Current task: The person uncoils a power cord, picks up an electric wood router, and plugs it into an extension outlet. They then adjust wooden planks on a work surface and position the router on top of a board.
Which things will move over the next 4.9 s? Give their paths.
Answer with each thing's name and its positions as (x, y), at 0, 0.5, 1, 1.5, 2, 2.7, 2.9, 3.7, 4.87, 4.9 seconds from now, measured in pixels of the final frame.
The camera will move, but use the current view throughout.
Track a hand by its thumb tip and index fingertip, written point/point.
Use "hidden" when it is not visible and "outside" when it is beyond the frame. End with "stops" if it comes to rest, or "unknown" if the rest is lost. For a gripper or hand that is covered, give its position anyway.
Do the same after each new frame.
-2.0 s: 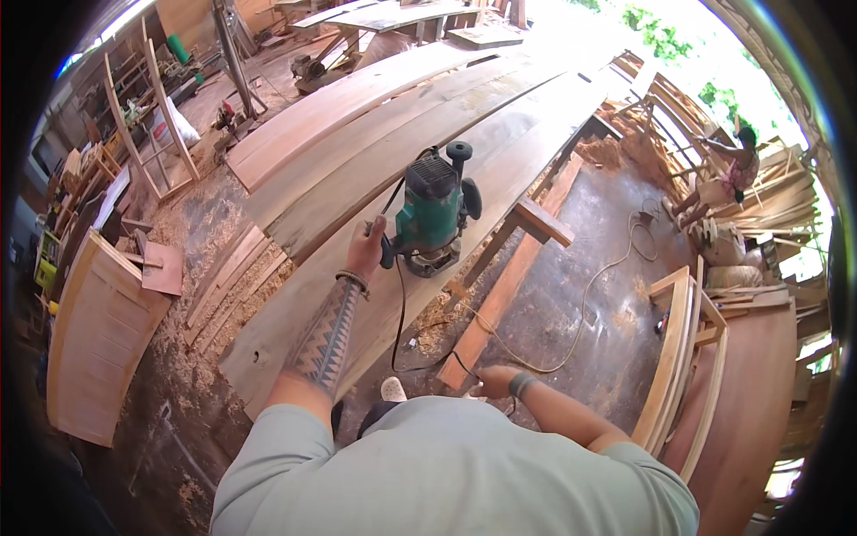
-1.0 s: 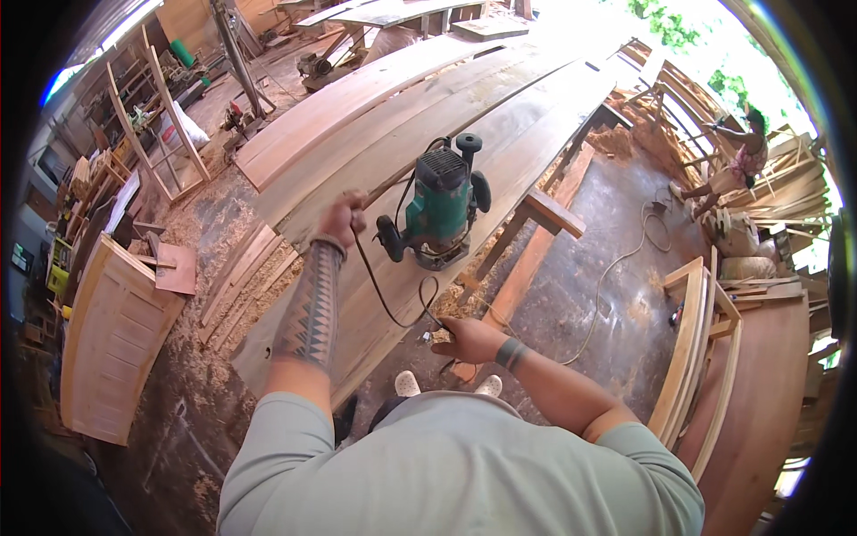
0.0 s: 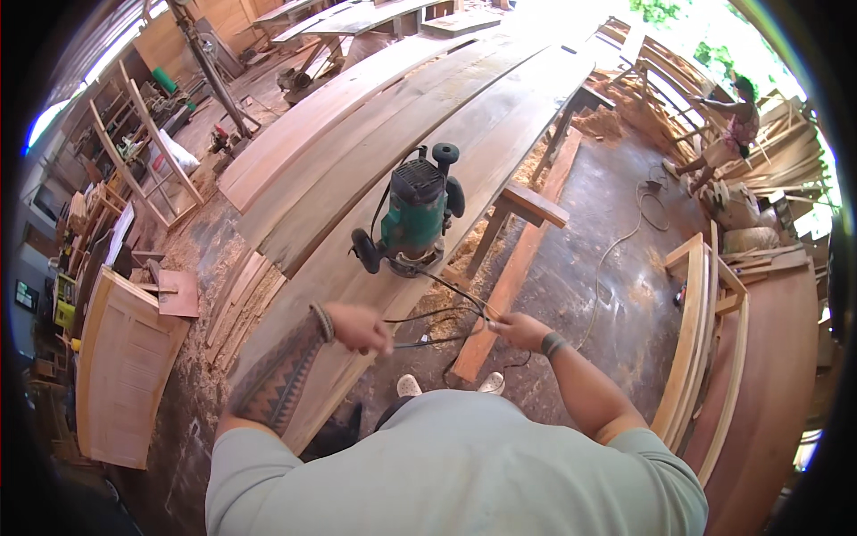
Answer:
green electric wood router: (415, 214) (415, 214) (415, 214) (415, 214) (415, 214) (394, 221) (393, 220) (462, 242) (468, 268) (468, 269)
black power cord: (449, 288) (434, 286) (434, 286) (440, 286) (503, 125) (484, 208) (536, 293) stops
left hand: (385, 349)/(380, 346) (388, 269)/(385, 261) (312, 227)/(317, 230) (337, 249)/(347, 257) (553, 144)/(544, 155) (346, 238)/(335, 241) (358, 229)/(352, 236) (416, 224)/(414, 223) (413, 208)/(409, 205) (414, 209)/(409, 207)
right hand: (491, 324)/(496, 329) (549, 395)/(562, 394) (527, 383)/(533, 382) (527, 382)/(532, 384) (535, 370)/(540, 376) (486, 320)/(484, 311) (454, 198)/(455, 194) (514, 244)/(517, 249) (489, 258)/(506, 243) (487, 263)/(506, 249)

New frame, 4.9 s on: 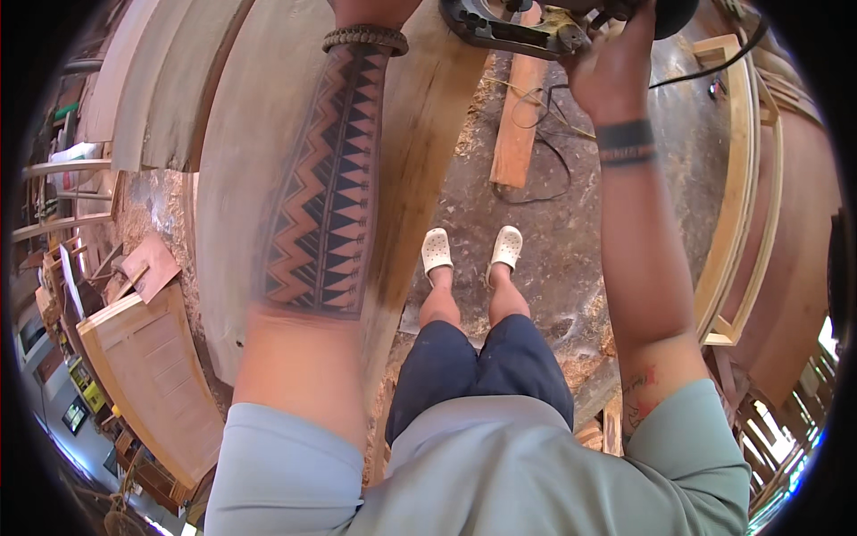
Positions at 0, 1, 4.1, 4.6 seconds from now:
green electric wood router: (549, 16) outside outside (540, 11)
right hand: (600, 2)/outside (492, 37)/outside unknown

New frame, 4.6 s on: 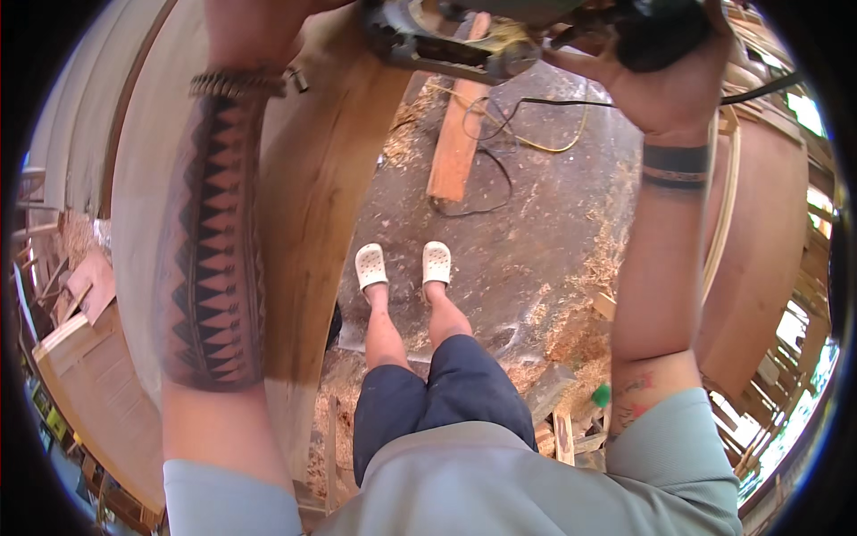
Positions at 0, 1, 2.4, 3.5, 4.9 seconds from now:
green electric wood router: (495, 20) outside outside outside outside

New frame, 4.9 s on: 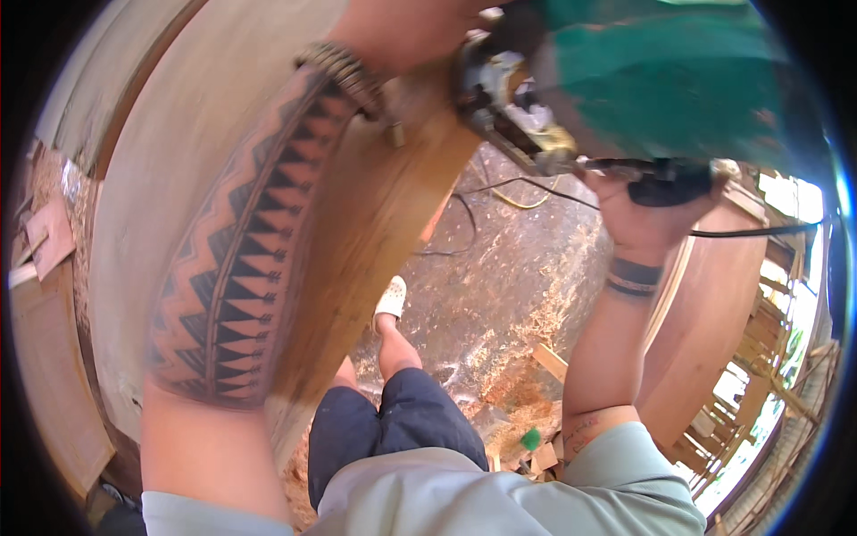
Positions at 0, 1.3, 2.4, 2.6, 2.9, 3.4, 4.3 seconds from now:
green electric wood router: (649, 87) (592, 70) (548, 59) (554, 59) (569, 67) (628, 70) (624, 78)
black power cord: (743, 232) (743, 232) (677, 177) (753, 261) (539, 179) stops
left hand: outside outside outside outside outside (480, 3)/outside (514, 16)/outside
right hand: (721, 184)/(668, 115) (686, 162)/(637, 133) (703, 185)/(709, 150) (777, 222)/(778, 165) (764, 368)/(803, 327) (791, 197)/(798, 122) unknown

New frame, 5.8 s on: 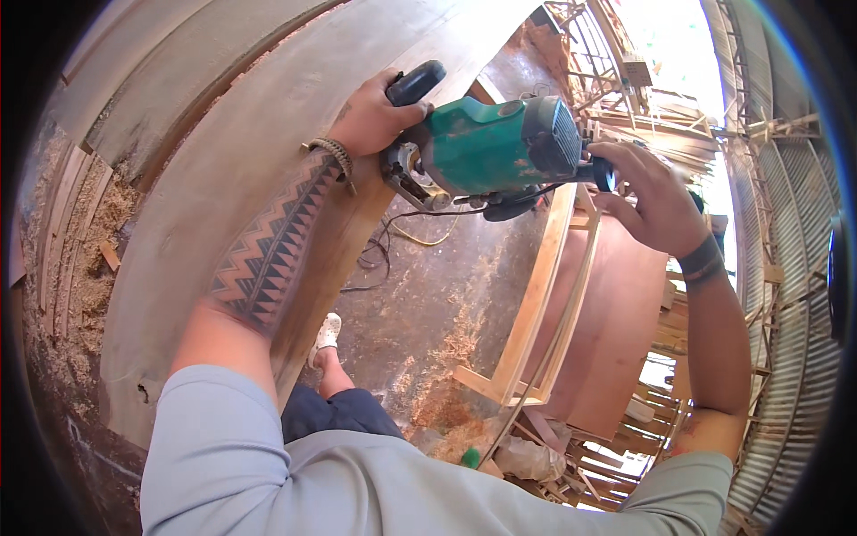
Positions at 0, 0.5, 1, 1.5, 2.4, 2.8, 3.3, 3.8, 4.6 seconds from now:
right hand: (599, 187)/(605, 152) (597, 163)/(601, 148) (600, 187)/(607, 149) (605, 195)/(606, 153) (587, 181)/(597, 151) (595, 181)/(600, 147) (596, 185)/(605, 152) (604, 196)/(609, 151) (603, 193)/(604, 151)

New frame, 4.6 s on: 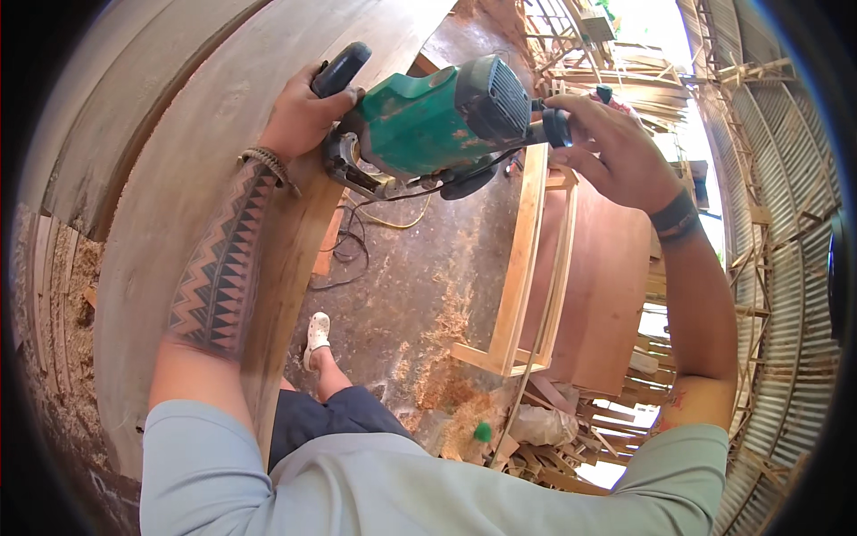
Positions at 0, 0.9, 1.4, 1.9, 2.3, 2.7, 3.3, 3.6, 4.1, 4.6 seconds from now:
right hand: (558, 151)/(553, 105) (540, 123)/(556, 133) (561, 158)/(550, 102) (552, 157)/(558, 114) (538, 143)/(556, 120) (548, 161)/(550, 108) (553, 160)/(550, 105) (543, 148)/(553, 115) (491, 171)/(498, 150) (489, 138)/(488, 119)

